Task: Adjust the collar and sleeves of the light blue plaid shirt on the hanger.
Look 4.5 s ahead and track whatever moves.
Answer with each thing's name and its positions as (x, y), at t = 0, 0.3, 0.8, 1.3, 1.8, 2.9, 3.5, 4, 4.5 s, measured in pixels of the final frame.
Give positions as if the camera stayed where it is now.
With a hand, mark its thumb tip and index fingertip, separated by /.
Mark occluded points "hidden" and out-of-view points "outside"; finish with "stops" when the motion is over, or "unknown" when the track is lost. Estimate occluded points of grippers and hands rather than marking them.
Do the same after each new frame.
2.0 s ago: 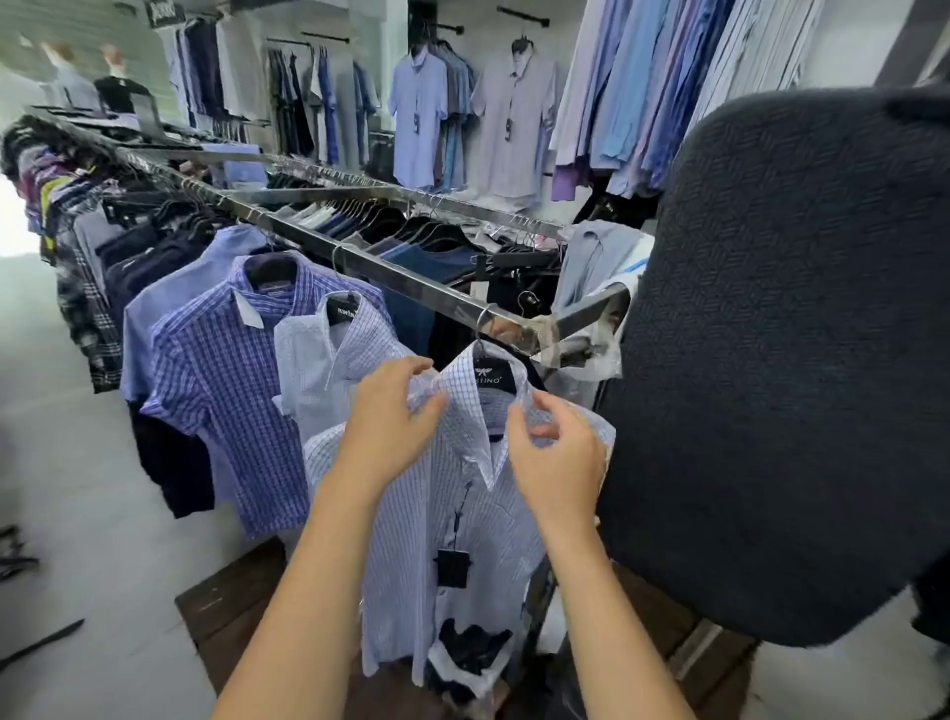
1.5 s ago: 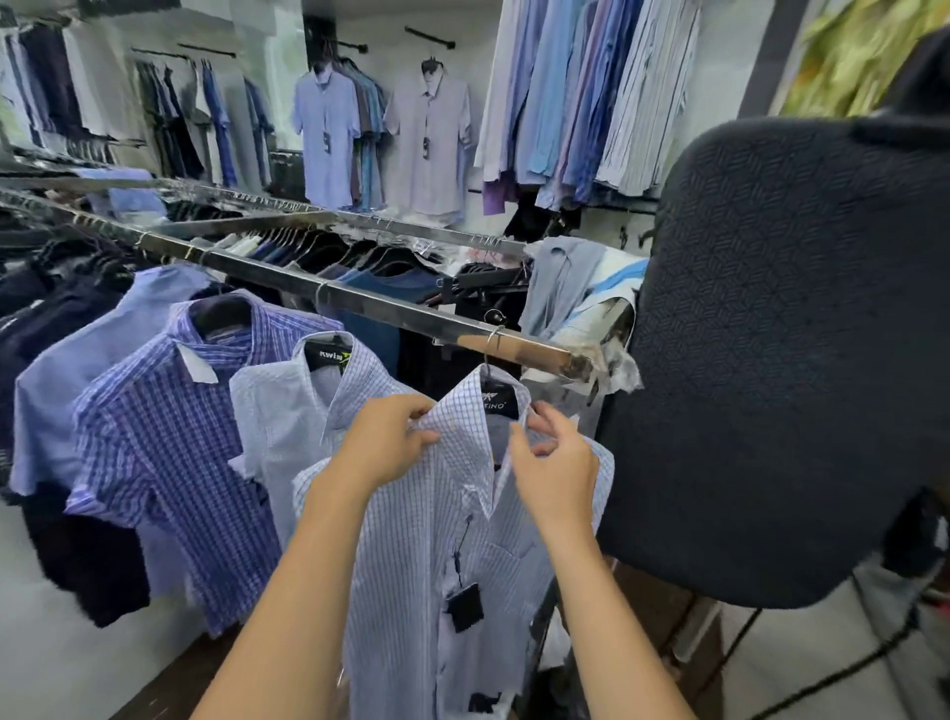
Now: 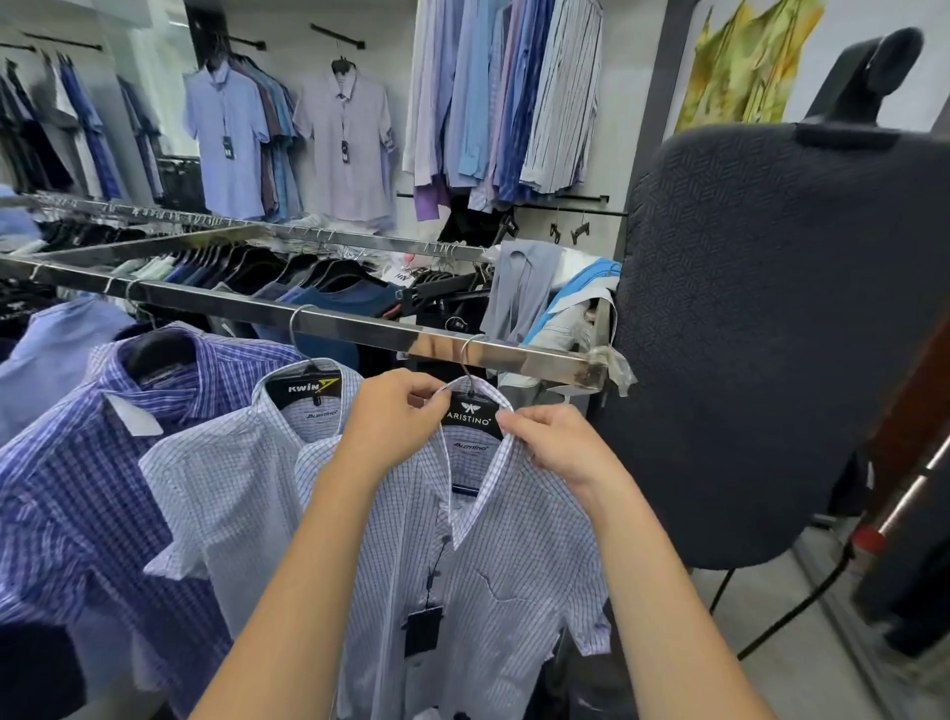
light blue plaid shirt on black Aristino hanger: (463, 564) (470, 564) (486, 572) (473, 568) (462, 565) (509, 577) (511, 610) (485, 578) (481, 570)
left hand: (446, 391)/(457, 396) (444, 389)/(454, 395) (466, 407)/(459, 409) (452, 372)/(459, 399) (455, 377)/(449, 396) (487, 508)/(496, 484) (518, 491)/(509, 502) (456, 416)/(434, 404) (441, 385)/(443, 398)
right hand: (498, 410)/(498, 437) (505, 427)/(511, 426) (535, 419)/(538, 420) (523, 398)/(513, 404) (513, 403)/(513, 408) (521, 439)/(507, 440) (511, 437)/(525, 428) (526, 437)/(521, 415) (519, 401)/(515, 397)

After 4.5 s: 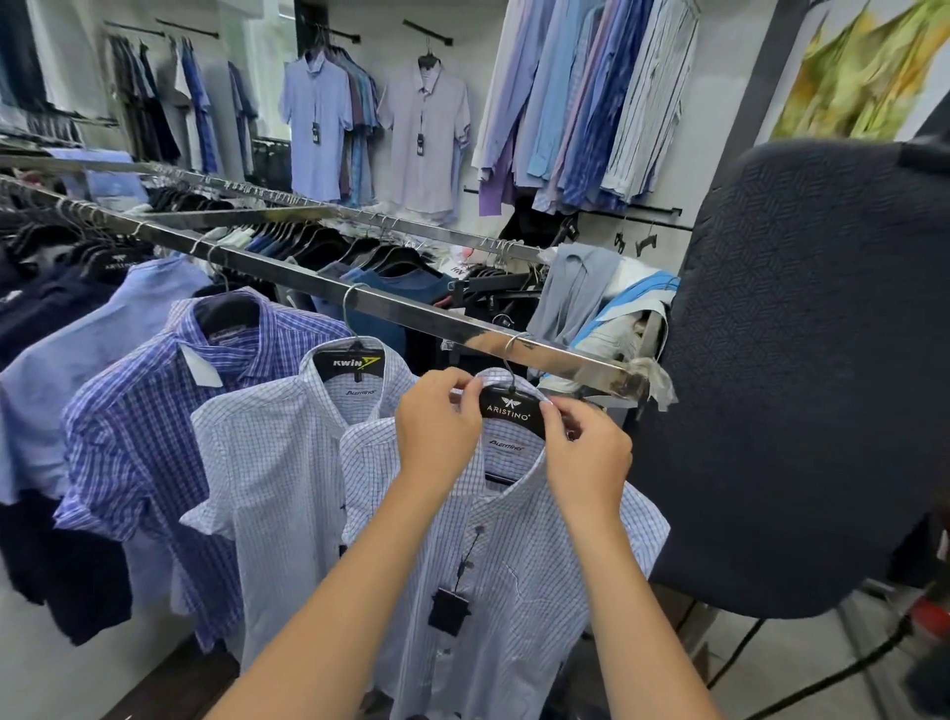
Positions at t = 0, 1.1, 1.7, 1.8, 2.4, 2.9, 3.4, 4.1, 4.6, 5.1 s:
light blue plaid shirt on black Aristino hanger: (490, 561) (488, 560) (488, 556) (490, 553) (487, 549) (482, 540) (478, 540) (470, 546) (460, 540) (452, 538)
left hand: (476, 376)/(477, 388) (464, 441)/(462, 421) (455, 425)/(455, 414) (453, 421)/(455, 424) (449, 400)/(461, 389) (431, 388)/(445, 392) (467, 391)/(491, 375) (497, 381)/(487, 405) (492, 369)/(483, 394) (482, 367)/(484, 371)
right hand: (552, 402)/(548, 398) (552, 401)/(547, 398) (537, 406)/(540, 398) (537, 408)/(541, 399) (550, 419)/(562, 415) (568, 405)/(563, 411) (566, 399)/(565, 400) (542, 379)/(525, 401) (526, 382)/(520, 408) (526, 381)/(516, 399)

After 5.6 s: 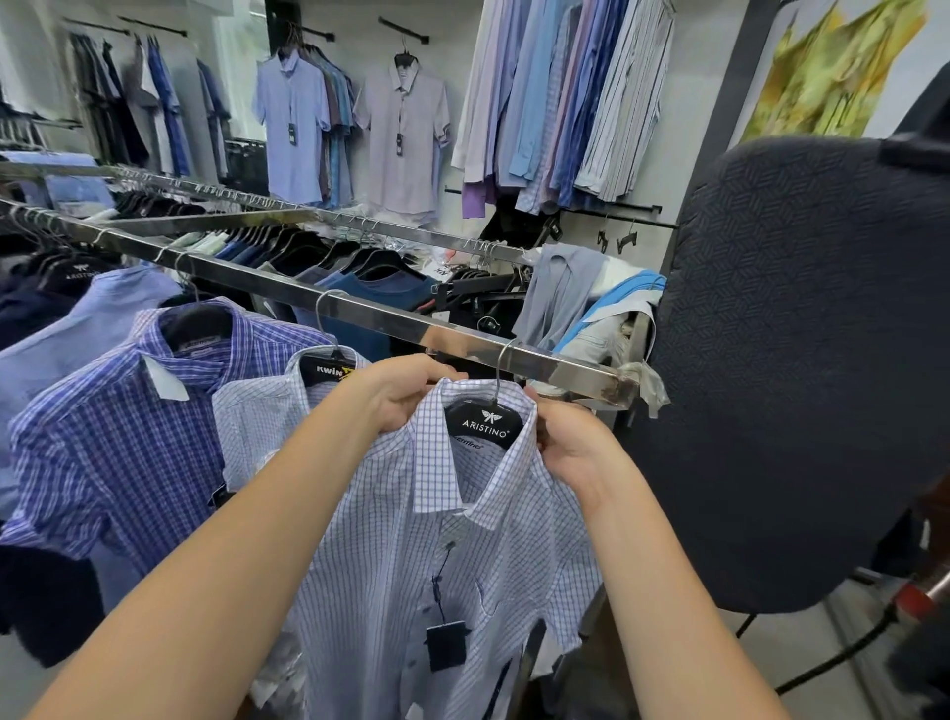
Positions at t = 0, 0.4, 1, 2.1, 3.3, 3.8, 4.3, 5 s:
light blue plaid shirt on black Aristino hanger: (445, 555) (449, 556) (488, 564) (473, 570) (476, 559) (472, 564) (476, 574) (485, 569)
left hand: (467, 387)/(470, 390) (469, 391)/(473, 396) (443, 417)/(457, 401) (446, 390)/(447, 386) (468, 383)/(464, 389) (499, 397)/(492, 393) (494, 392)/(486, 405) (466, 406)/(489, 400)
right hand: (516, 398)/(507, 394) (523, 397)/(510, 406) (550, 436)/(550, 403) (557, 404)/(548, 408) (547, 408)/(545, 412) (541, 407)/(534, 396) (531, 402)/(528, 407) (552, 421)/(534, 400)

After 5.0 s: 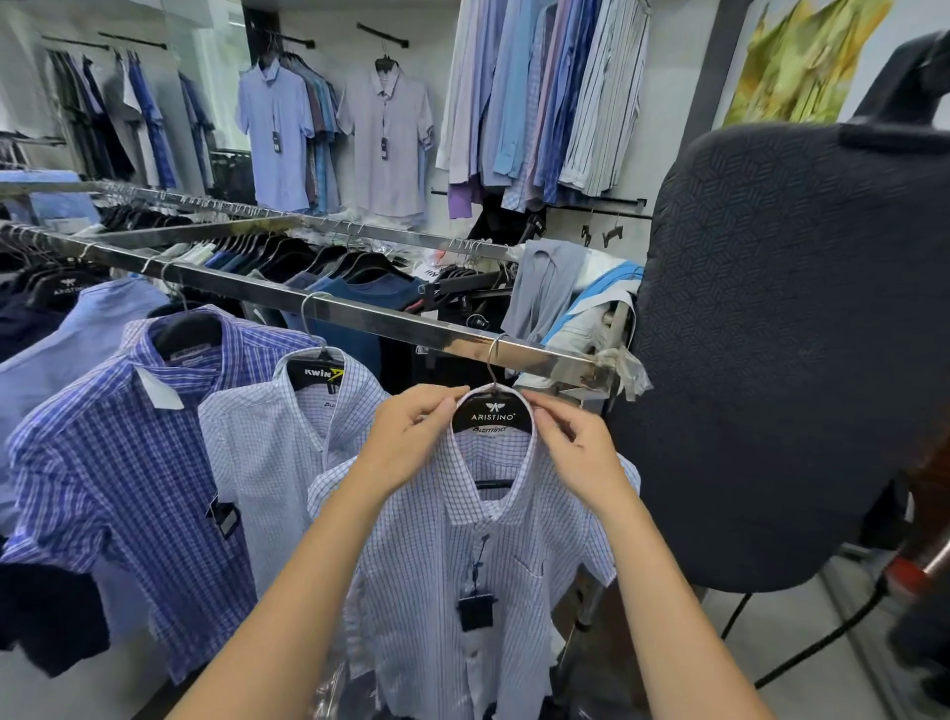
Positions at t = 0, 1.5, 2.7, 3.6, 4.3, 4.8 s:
left hand: (450, 400)/(472, 393) (446, 425)/(458, 408) (470, 486)/(464, 478) (438, 465)/(448, 449) (431, 418)/(442, 422) (357, 475)/(357, 461)
right hand: (535, 411)/(516, 391) (529, 433)/(518, 420) (501, 487)/(487, 476) (527, 446)/(526, 428) (539, 422)/(535, 419) (599, 476)/(592, 464)

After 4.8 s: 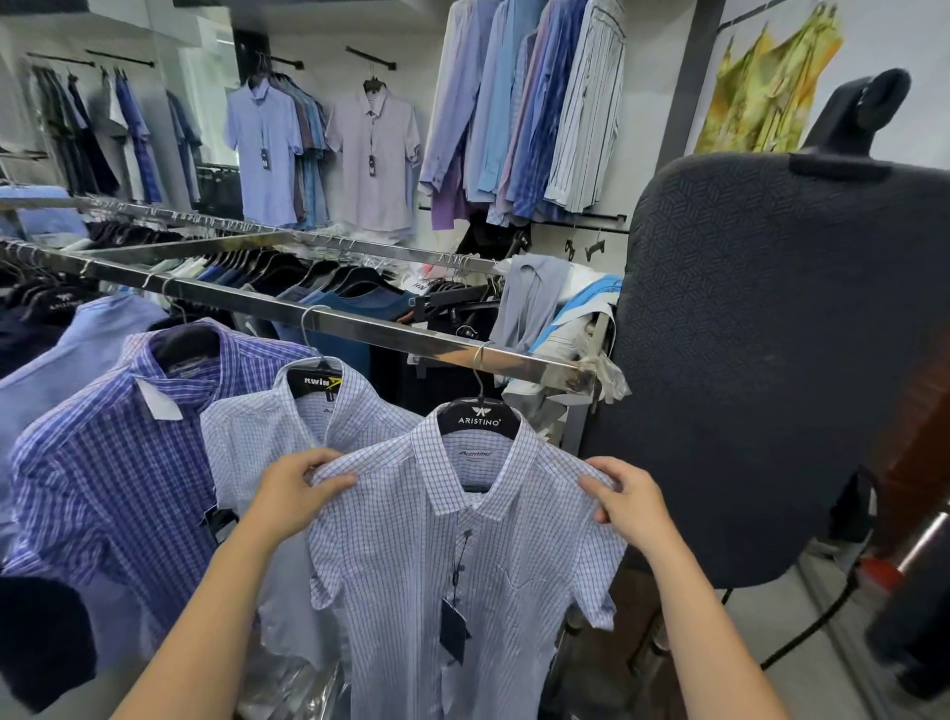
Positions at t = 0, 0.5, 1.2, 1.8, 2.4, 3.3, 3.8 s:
light blue plaid shirt on black Aristino hanger: (463, 567) (461, 577) (396, 600) (402, 595) (413, 594) (412, 590) (400, 590)
left hand: (355, 481)/(355, 467) (338, 515)/(338, 486) (299, 549)/(296, 535) (318, 589)/(315, 604) (260, 620)/(270, 601) (258, 581)/(273, 576) (210, 596)/(210, 582)
right hand: (585, 477)/(579, 466) (557, 475)/(566, 453) (311, 523)/(284, 488) (294, 521)/(274, 512) (297, 513)/(285, 502) (298, 517)/(292, 498) (297, 494)/(305, 485)

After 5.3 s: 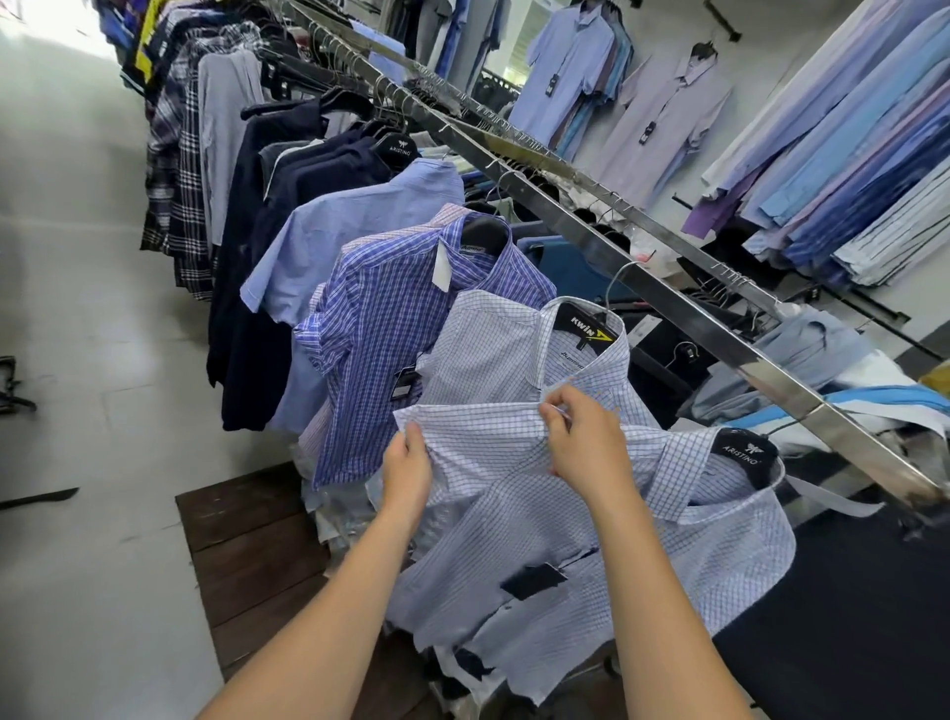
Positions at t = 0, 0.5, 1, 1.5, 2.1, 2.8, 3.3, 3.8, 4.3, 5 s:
light blue plaid shirt on black Aristino hanger: (579, 549) (573, 544) (587, 560) (637, 560) (664, 538) (749, 672) (769, 688) (802, 708) (791, 712) (780, 704)
left hand: (413, 423)/(430, 444) (399, 425)/(422, 450) (427, 409)/(430, 417) (618, 419)/(615, 442) (848, 573)/(838, 545) (867, 632)/(905, 656) (881, 630)/(912, 651) (931, 657)/outside (908, 648)/(929, 657) outside
right hand: (544, 401)/(543, 415) (545, 398)/(544, 414) (562, 412)/(556, 406) (718, 496)/(704, 503) (855, 649)/(848, 642) outside/(790, 719) outside outside outside outside

